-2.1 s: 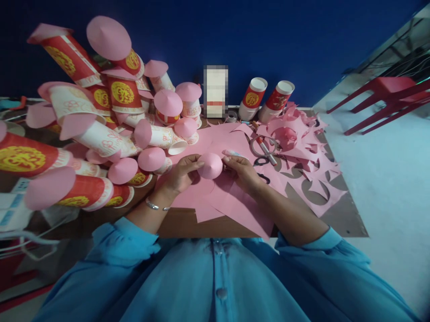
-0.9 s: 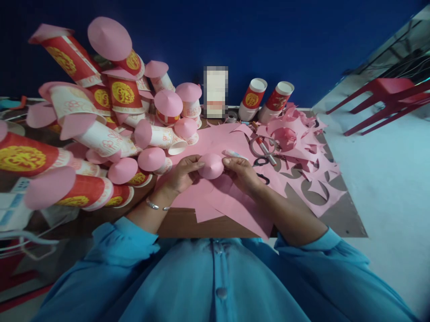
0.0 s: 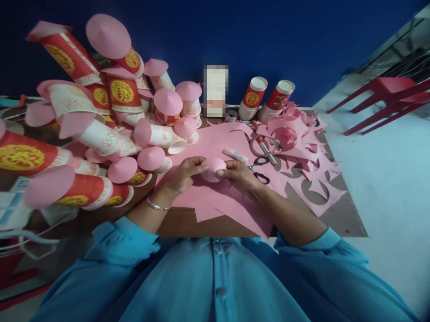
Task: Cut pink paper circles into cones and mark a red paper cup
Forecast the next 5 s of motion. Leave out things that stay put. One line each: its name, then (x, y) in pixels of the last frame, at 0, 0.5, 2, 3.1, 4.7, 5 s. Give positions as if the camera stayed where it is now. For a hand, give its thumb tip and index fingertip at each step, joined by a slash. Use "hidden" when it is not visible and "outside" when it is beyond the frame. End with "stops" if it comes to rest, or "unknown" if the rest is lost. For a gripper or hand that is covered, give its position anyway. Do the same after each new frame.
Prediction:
pink paper cone: (214, 169) (211, 167) (177, 190) (200, 179) (211, 133) (211, 134)
left hand: (210, 166)/(209, 166) (206, 163)/(205, 164) (178, 189)/(173, 177) (193, 178)/(189, 167) (199, 178)/(197, 170) (200, 178)/(198, 171)
right hand: (217, 173)/(219, 174) (221, 163)/(224, 168) (214, 167)/(219, 172) (214, 167)/(216, 173) (215, 127)/(216, 126) unknown

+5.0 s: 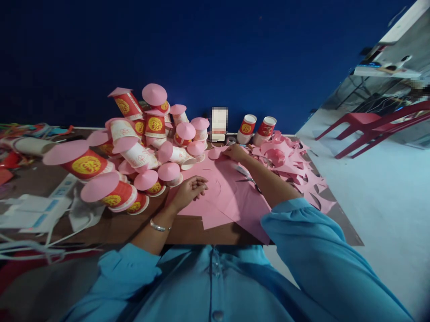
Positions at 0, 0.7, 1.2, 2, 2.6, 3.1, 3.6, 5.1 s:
white glue stick: (243, 171) (240, 168) (229, 169) (244, 162) (244, 169) (242, 190) (250, 177) (225, 171)
black-handled scissors: (249, 181) (249, 181) (249, 181) (249, 181) (249, 181) (248, 175) (244, 176) (258, 164)
left hand: (208, 187)/(206, 183) (207, 190)/(209, 189) (223, 175)/(219, 163) (225, 191)/(226, 177) (221, 186)/(217, 187) (221, 182)/(219, 168) (220, 184)/(221, 173) (219, 174)/(218, 171)

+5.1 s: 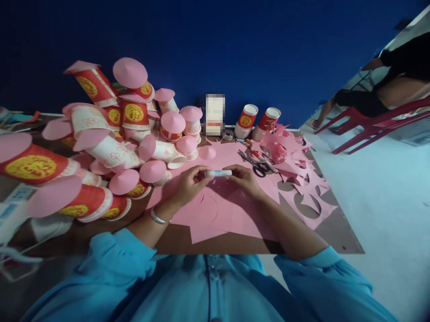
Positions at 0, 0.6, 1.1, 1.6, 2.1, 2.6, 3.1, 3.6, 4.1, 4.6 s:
white glue stick: (218, 173) (220, 172) (219, 174) (219, 175) (218, 172) (218, 172) (236, 160) (243, 159) stops
left hand: (212, 176)/(211, 171) (212, 175)/(211, 170) (212, 176)/(211, 173) (213, 178)/(212, 173) (212, 175)/(208, 171) (211, 172)/(207, 171) (213, 186)/(215, 187) (211, 185)/(214, 186) (223, 175)/(226, 172) (234, 145)/(241, 132)
right hand: (224, 177)/(223, 171) (226, 176)/(224, 168) (227, 174)/(226, 177) (230, 171)/(229, 182) (225, 176)/(223, 171) (226, 175)/(224, 169) (243, 166)/(239, 156) (243, 159)/(240, 151) (243, 115)/(240, 103) (245, 113)/(238, 107)

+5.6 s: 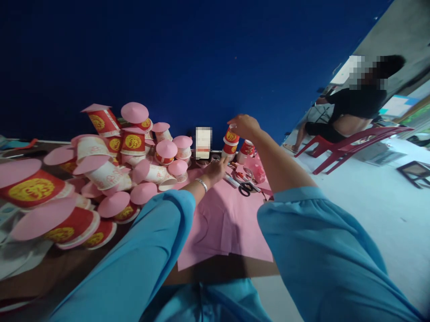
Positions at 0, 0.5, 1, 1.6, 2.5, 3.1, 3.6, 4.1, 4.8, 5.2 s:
white glue stick: (232, 181) hidden hidden (228, 177) (220, 184) (223, 185) (232, 195) stops
black-handled scissors: (244, 187) (244, 187) (244, 187) (244, 187) (244, 187) (244, 187) (237, 183) (232, 181) (234, 180) (240, 186)
red paper cup with gold emblem: (232, 135) (215, 186) (206, 199) stops
left hand: (226, 170)/(228, 157) (207, 175)/(211, 175) (199, 184)/(204, 181) (198, 186)/(199, 181) (200, 187)/(203, 184) (203, 194)/(205, 183) (212, 212)/(213, 193) stops
right hand: (232, 130)/(227, 125) (220, 180)/(213, 170) (210, 194)/(204, 183) (229, 180)/(229, 180) (219, 184)/(217, 180) (225, 184)/(223, 182) (229, 179)/(231, 180) (238, 178)/(239, 178) (240, 177)/(237, 174) (244, 181)/(246, 180)

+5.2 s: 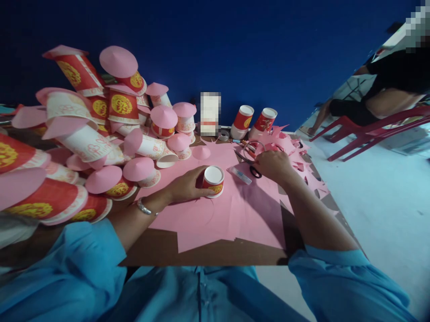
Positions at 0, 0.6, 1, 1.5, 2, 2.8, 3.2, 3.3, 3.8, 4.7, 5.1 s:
black-handled scissors: (252, 166) (251, 165) (252, 164) (258, 164) (259, 173) stops
white marker pen: hidden hidden hidden hidden hidden hidden hidden (289, 149) (249, 148) (259, 142) (218, 162)
red pen cap: hidden hidden hidden hidden hidden hidden hidden hidden (227, 145) (245, 148) (207, 163)
left hand: (218, 193)/(217, 174) (218, 194)/(217, 174) (218, 195)/(217, 174) (218, 194)/(217, 175) (219, 194)/(217, 173) (218, 194)/(217, 174) (215, 184)/(212, 166) (214, 183)/(211, 165) (202, 167)/(211, 157) (205, 160)/(205, 160) (208, 163)/(205, 162)
right hand: (256, 161)/(258, 161) (256, 165)/(254, 163) (258, 168)/(253, 161) (266, 167)/(260, 161) (260, 164)/(257, 164) (269, 162)/(268, 160) (270, 162)/(271, 160) (273, 161)/(273, 158) (251, 149)/(252, 153) (255, 140)/(245, 139) (222, 162)/(217, 158)

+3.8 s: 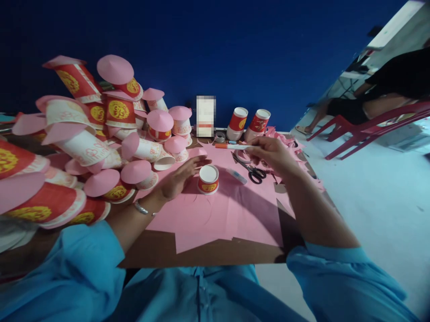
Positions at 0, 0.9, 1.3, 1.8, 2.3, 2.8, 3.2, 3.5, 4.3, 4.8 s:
red paper cup with gold emblem: (208, 179) (208, 179) (208, 179) (208, 179) (208, 179) (207, 180) (194, 165) stops
white marker pen: (243, 148) (253, 142) (214, 163) (220, 165) (225, 165) (234, 162) (232, 169) (226, 182) (259, 161) (222, 165)
red pen cap: (221, 146) (239, 148) (203, 164) (205, 166) (213, 166) (226, 162) (226, 157) (226, 157) (226, 157) hidden
left hand: (198, 168)/(208, 158) (201, 161)/(201, 161) (204, 163)/(202, 163) (204, 167)/(202, 163) (206, 168)/(204, 160) (210, 190)/(212, 168) (195, 161)/(202, 153) (198, 161)/(203, 157) (207, 181)/(206, 156) (207, 185)/(207, 164)
right hand: (245, 149)/(247, 152) (249, 140)/(240, 139) (219, 163)/(214, 159) (220, 162)/(216, 158) (226, 166)/(217, 164) (238, 160)/(235, 158) (235, 163)/(232, 166) (216, 177)/(212, 163) (272, 152)/(231, 159) (216, 158)/(210, 163)

